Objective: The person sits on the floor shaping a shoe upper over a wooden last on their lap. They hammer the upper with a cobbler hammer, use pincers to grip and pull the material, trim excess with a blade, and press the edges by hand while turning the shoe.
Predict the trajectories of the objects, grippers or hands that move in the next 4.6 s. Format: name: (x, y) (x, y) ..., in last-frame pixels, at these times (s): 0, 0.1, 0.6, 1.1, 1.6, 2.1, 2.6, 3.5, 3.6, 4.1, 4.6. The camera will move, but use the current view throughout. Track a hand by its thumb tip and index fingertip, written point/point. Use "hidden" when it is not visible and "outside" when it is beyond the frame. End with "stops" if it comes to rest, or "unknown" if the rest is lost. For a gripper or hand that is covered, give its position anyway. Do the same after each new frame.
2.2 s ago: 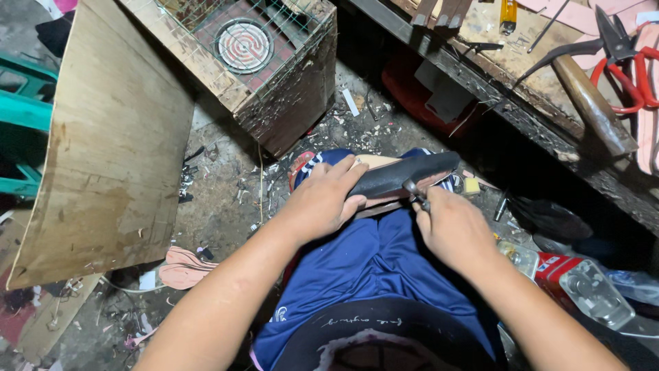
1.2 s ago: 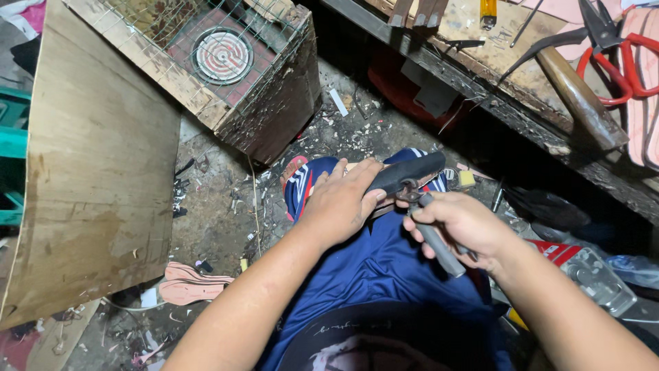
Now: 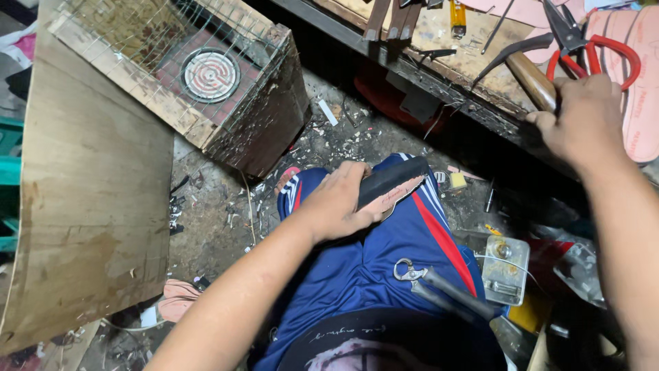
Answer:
black shoe upper on wooden last: (373, 196) (365, 201) (361, 196) (357, 201) (344, 202) (347, 220) (365, 181) (349, 219) (349, 220) (346, 210) (350, 211)
metal pincers with grey handles: (441, 289) (441, 289) (441, 289) (441, 289) (441, 289) (441, 289) (441, 289) (427, 235) (416, 231) (401, 217) (399, 224)
cobbler hammer with wooden handle: (537, 85) (533, 85) (474, 218) (414, 213) (379, 224) (425, 185) (535, 81) (538, 91) stops
left hand: (379, 209)/(367, 171) (368, 217)/(363, 175) (367, 204)/(375, 184) (354, 213)/(365, 180) (317, 225)/(328, 192) (328, 242)/(336, 199) (345, 166)/(325, 129) (376, 225)/(375, 194) (375, 226)/(375, 194) (360, 215)/(366, 187) (369, 219)/(368, 187)
right hand: (526, 113)/(553, 83) (528, 113)/(551, 87) (433, 216)/(440, 198) (398, 226)/(411, 198) (367, 241)/(379, 220) (413, 215)/(429, 193) (534, 118)/(557, 83) (419, 263)/(420, 234) (416, 251)/(416, 222) (397, 231)/(407, 219) (410, 245)/(414, 232)

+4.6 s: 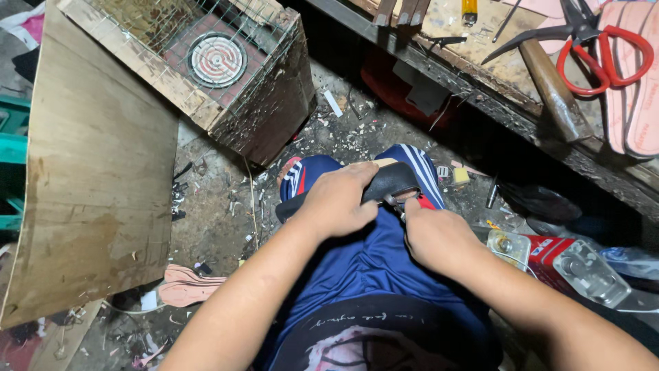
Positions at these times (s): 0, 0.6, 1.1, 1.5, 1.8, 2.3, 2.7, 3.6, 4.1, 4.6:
black shoe upper on wooden last: (355, 191) (355, 185) (300, 211) (237, 250) (291, 227) (308, 220) (296, 214) (307, 213) (320, 205) (324, 200)
metal pincers with grey handles: (402, 211) (406, 221) (383, 195) (376, 200) (368, 205) (360, 240) (357, 242) (333, 240) (340, 240) (343, 227)
left hand: (374, 200)/(375, 168) (387, 185)/(369, 164) (343, 220)/(326, 204) (299, 243)/(295, 228) (324, 239)/(329, 211) (283, 254)/(280, 212) (290, 266)/(294, 226) (288, 250)/(291, 221) (305, 239)/(306, 207) (310, 230)/(312, 196)
right hand: (414, 228)/(418, 215) (417, 226)/(421, 219) (315, 220)/(328, 193) (166, 288)/(161, 261) (299, 232)/(311, 210) (336, 267)/(330, 254) (335, 267)/(340, 247) (333, 268)/(337, 253) (345, 261)/(348, 250) (356, 245)/(355, 231)

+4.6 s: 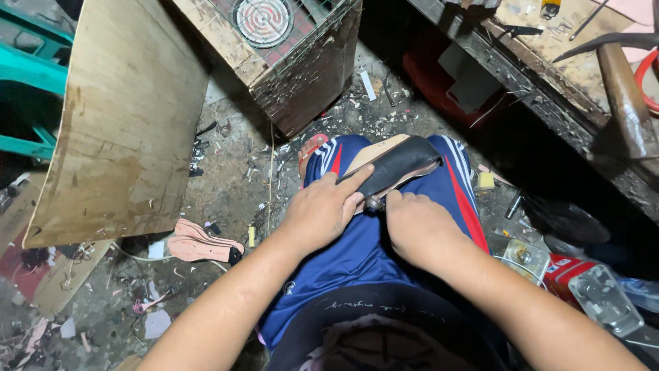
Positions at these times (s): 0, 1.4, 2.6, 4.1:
black shoe upper on wooden last: (381, 171) (390, 165) (403, 158) (391, 171)
metal pincers with grey handles: (379, 206) (407, 192) (486, 255) (449, 258)
cobbler hammer with wooden handle: (624, 91) (624, 91) (624, 91) (434, 201)
left hand: (360, 199)/(369, 165) (374, 195)/(387, 162) (413, 162)/(391, 132) (361, 192)/(374, 170)
right hand: (402, 223)/(402, 209) (414, 212)/(418, 203) (471, 286)/(453, 241) (427, 220)/(437, 191)

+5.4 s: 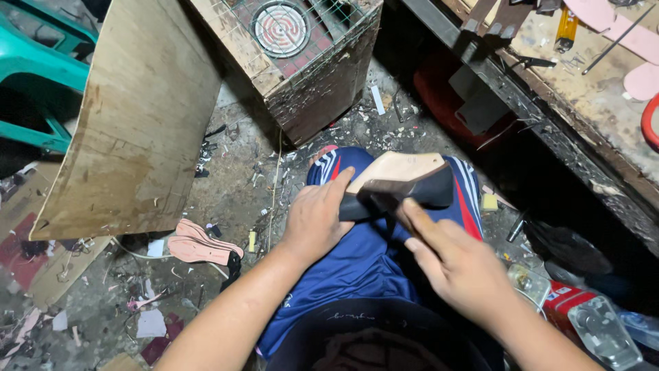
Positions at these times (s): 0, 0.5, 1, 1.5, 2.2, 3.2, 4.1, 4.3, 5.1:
black shoe upper on wooden last: (391, 188) (391, 183) (393, 187) (393, 189) (397, 180) (390, 225) (405, 230) (392, 231) (340, 214)
cobbler hammer with wooden handle: (414, 216) (438, 199) (431, 194) (449, 193) (538, 159) (622, 128) stops
left hand: (354, 222)/(350, 170) (354, 218)/(362, 174) (357, 221)/(368, 176) (357, 219)/(367, 176) (358, 218)/(358, 173) (352, 183)/(403, 191) (398, 230)/(417, 210) (368, 191)/(402, 185) (357, 237)/(313, 138)
right hand: (417, 247)/(418, 209) (440, 236)/(443, 185) (438, 236)/(440, 186) (450, 235)/(461, 189) (538, 204)/(553, 159) (439, 226)/(424, 203) (413, 217)/(428, 134) (398, 201)/(398, 142) (326, 200)/(318, 160)

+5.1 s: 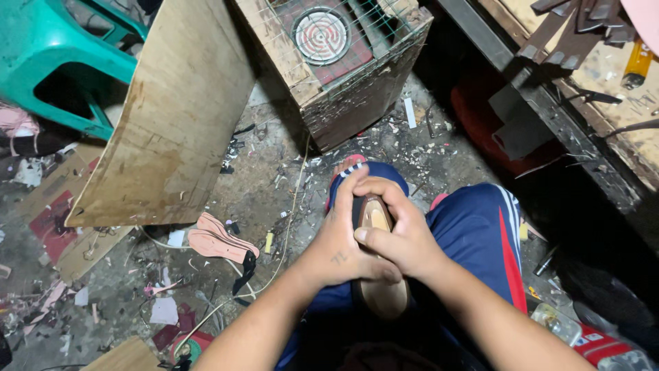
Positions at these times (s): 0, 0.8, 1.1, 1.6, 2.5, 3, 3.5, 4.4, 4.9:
black shoe upper on wooden last: (379, 253) (413, 271) (449, 287) (433, 287) (400, 288) (372, 273) (378, 293) (391, 316) (390, 312)
metal pincers with grey handles: hidden hidden hidden hidden hidden (488, 346) (450, 355) outside outside
left hand: (395, 279)/(358, 168) (408, 272)/(429, 242) (454, 304)/(448, 238) (446, 286)/(430, 214) (415, 215)/(424, 202) (364, 179)/(377, 195) (377, 198)/(391, 223) (408, 265)/(410, 275) (405, 247)/(410, 263)
right hand: (366, 235)/(360, 192) (435, 254)/(419, 193) (536, 263)/(468, 204) (470, 237)/(447, 217) (442, 229)/(450, 211) (474, 370)/(504, 321) (449, 367)/(416, 339) outside (426, 367)/(393, 356)

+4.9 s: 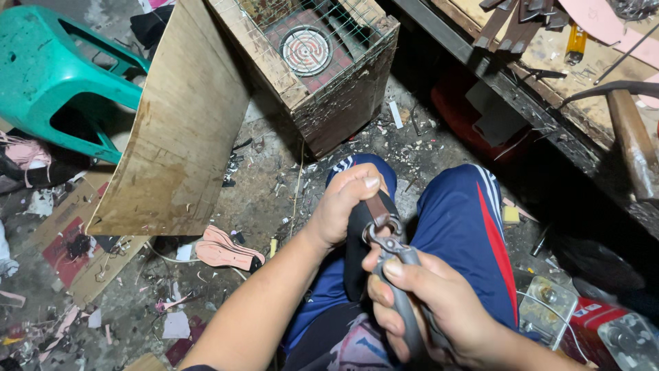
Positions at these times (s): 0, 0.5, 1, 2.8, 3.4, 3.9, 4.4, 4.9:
black shoe upper on wooden last: (367, 237) (350, 231) (388, 227) (275, 18) (277, 14) (252, 111) (316, 139) (349, 191)
metal pincers with grey handles: (404, 278) (495, 236) (573, 76) hidden hidden (472, 149) (364, 151) (437, 204)
left hand: (372, 182)/(380, 199) (319, 162)/(345, 175) (363, 244)/(400, 218) (264, 20)/(254, 24) (249, 13)/(266, 18) (251, 117)/(252, 110) (288, 115)/(316, 98) (348, 151)/(355, 166)
right hand: (393, 264)/(371, 267) (489, 205)/(461, 211) (577, 45)/(540, 63) unknown

